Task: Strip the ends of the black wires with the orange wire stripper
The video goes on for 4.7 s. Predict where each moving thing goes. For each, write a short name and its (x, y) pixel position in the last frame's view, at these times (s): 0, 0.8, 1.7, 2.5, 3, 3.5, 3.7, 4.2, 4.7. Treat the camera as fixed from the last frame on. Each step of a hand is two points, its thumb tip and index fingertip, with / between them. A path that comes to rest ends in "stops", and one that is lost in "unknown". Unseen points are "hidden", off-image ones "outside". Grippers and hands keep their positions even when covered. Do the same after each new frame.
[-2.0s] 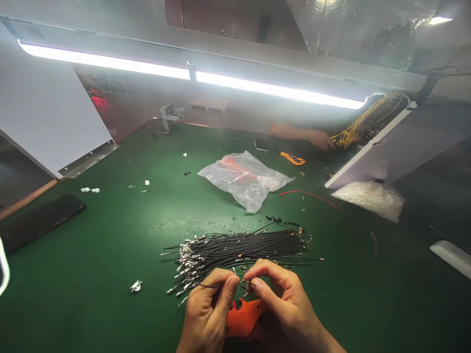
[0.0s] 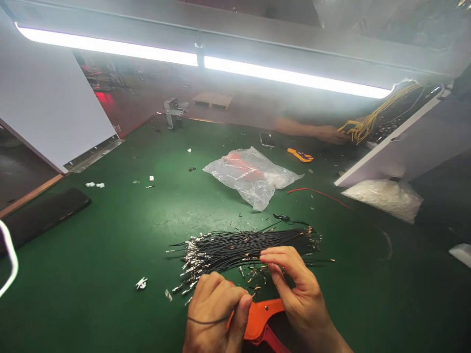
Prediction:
orange and red wire stripper: (258, 322) (258, 322) (282, 278) (273, 275) (272, 274) (280, 269) (274, 282) (262, 288) (254, 292)
black wire with metal terminal: (210, 322) (182, 278) (204, 313) (202, 299) (184, 301) (234, 300) (232, 295) (232, 301) (237, 306)
left hand: (239, 296)/(247, 310) (211, 259)/(218, 268) (233, 285)/(241, 299) (227, 283)/(232, 295) (206, 278)/(220, 294) (218, 300)/(229, 323) (214, 302)/(226, 323) (215, 306)/(230, 324) (220, 308)/(233, 338)
right hand: (270, 265)/(261, 266) (291, 346)/(267, 308) outside/(256, 285) (292, 340)/(244, 275) outside/(241, 285) (297, 349)/(257, 287) outside/(253, 326) outside/(245, 338) outside

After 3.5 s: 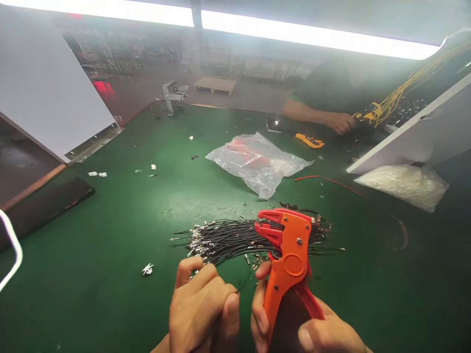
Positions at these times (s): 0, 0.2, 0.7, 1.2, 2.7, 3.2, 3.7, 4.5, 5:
orange and red wire stripper: (292, 261) (285, 275) (271, 279) (263, 283) (264, 279) (275, 266) (310, 264) (293, 260) (300, 260)
black wire with metal terminal: (240, 289) (237, 284) (238, 291) (243, 296) (242, 297) (237, 286) (214, 291) (217, 280) (217, 283)
left hand: (223, 289)/(234, 312) (218, 291)/(232, 312) (219, 295)/(236, 314) (225, 297)/(240, 328) (229, 297)/(240, 323) (221, 287)/(235, 310) (230, 278)/(245, 297) (241, 266)/(251, 299) (233, 273)/(242, 298)
right hand: (309, 342)/(264, 277) outside/(261, 316) outside/(252, 326) outside (277, 325)/(266, 345) (293, 320)/(260, 311) (308, 333)/(269, 269) (296, 316)/(256, 269) (303, 316)/(258, 281)

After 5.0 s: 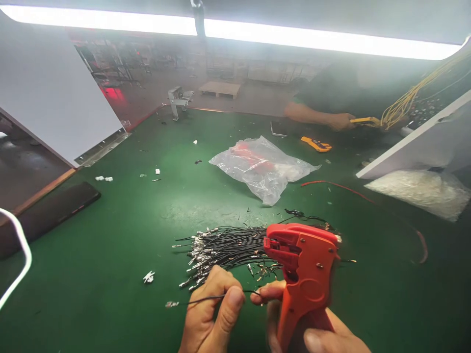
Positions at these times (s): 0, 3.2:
orange and red wire stripper: (308, 277) (285, 293)
black wire with metal terminal: (218, 297) (220, 260)
left hand: (235, 288)/(244, 314) (210, 254)/(222, 285)
right hand: (311, 341)/(261, 296) (301, 329)/(253, 300)

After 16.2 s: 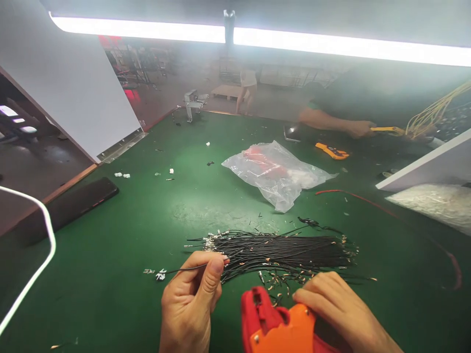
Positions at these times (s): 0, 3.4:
orange and red wire stripper: (283, 331) (264, 337)
black wire with metal terminal: (191, 268) (208, 284)
left hand: (217, 258)/(223, 265) (240, 279)/(246, 285)
right hand: (312, 352)/(295, 306) (297, 298)/(283, 278)

